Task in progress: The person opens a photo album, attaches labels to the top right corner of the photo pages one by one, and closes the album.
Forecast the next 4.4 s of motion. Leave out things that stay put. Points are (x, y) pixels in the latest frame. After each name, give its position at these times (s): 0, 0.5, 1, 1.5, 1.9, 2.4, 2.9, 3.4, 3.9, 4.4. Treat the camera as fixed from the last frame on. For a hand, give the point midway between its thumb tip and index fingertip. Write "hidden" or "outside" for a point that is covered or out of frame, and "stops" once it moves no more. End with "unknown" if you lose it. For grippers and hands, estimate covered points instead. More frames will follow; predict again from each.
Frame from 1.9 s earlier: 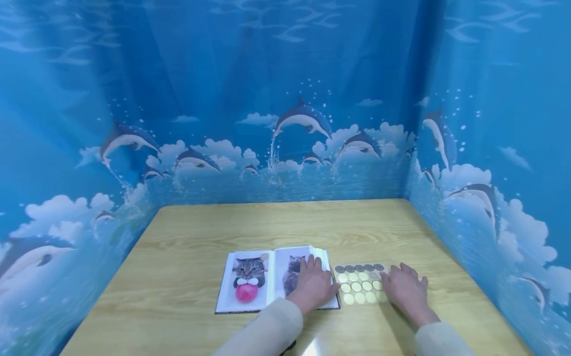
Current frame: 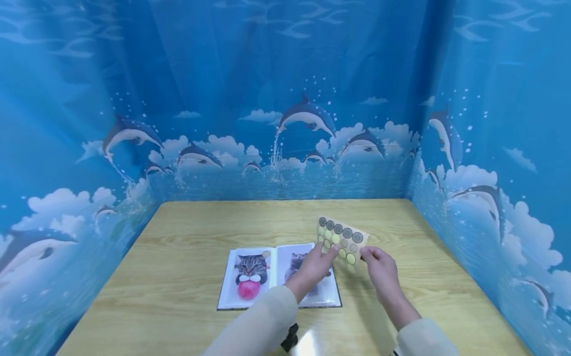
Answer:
sheet of round gold labels: (342, 242) (334, 244) (337, 253) (338, 252) (333, 250) (333, 245) stops
left hand: (328, 243) (325, 236) (333, 245) (331, 251) (329, 253) (329, 252) (330, 254) stops
right hand: (361, 250) (352, 256) (349, 250) (348, 250) (339, 258) (333, 259) stops

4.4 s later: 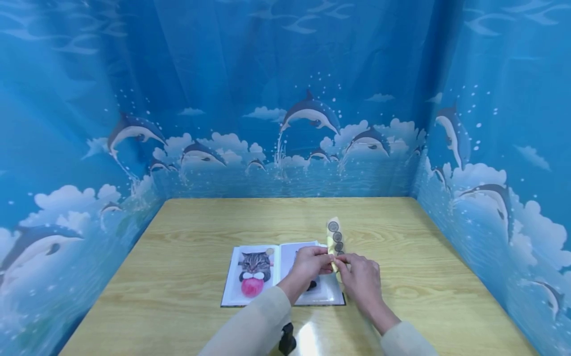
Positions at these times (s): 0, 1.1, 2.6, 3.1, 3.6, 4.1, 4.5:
sheet of round gold labels: (336, 243) (335, 246) (357, 266) (350, 264) (356, 265) (362, 265) (362, 265)
single round gold label: hidden hidden hidden (348, 246) (335, 244) (320, 243) (314, 243)
left hand: (333, 256) (332, 257) (347, 260) (328, 256) (307, 266) (303, 283) (304, 285)
right hand: (336, 260) (337, 262) (360, 248) (351, 247) (339, 244) (322, 242) (315, 241)

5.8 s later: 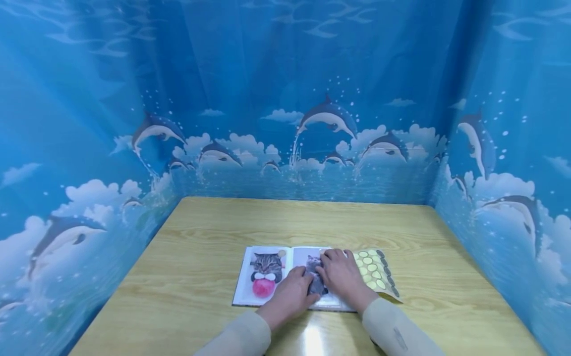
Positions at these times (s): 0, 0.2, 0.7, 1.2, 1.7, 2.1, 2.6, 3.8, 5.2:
right hand: (318, 262) (318, 262) (317, 262) (315, 262) (321, 263) (320, 259) (317, 261) (335, 263) (329, 271)

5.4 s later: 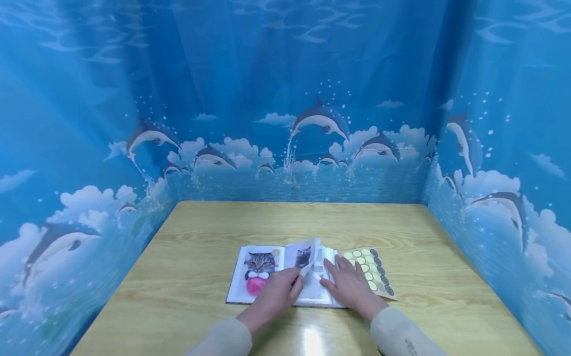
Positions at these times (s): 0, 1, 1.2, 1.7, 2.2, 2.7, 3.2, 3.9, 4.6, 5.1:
sheet of round gold labels: (370, 271) (370, 271) (370, 271) (370, 271) (370, 271) (370, 271) (370, 271) (360, 264) (358, 252) (353, 248)
left hand: (301, 281) (238, 286) (234, 289) (230, 292) (241, 276) (294, 265) (350, 274) (360, 278) (351, 265) (346, 266)

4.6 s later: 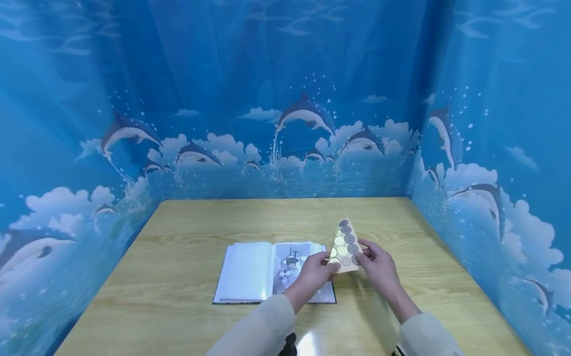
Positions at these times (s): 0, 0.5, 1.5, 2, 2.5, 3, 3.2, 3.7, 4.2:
sheet of round gold labels: (345, 248) (340, 244) (330, 241) stops
right hand: (357, 247) (345, 255) (336, 259) (334, 260) stops

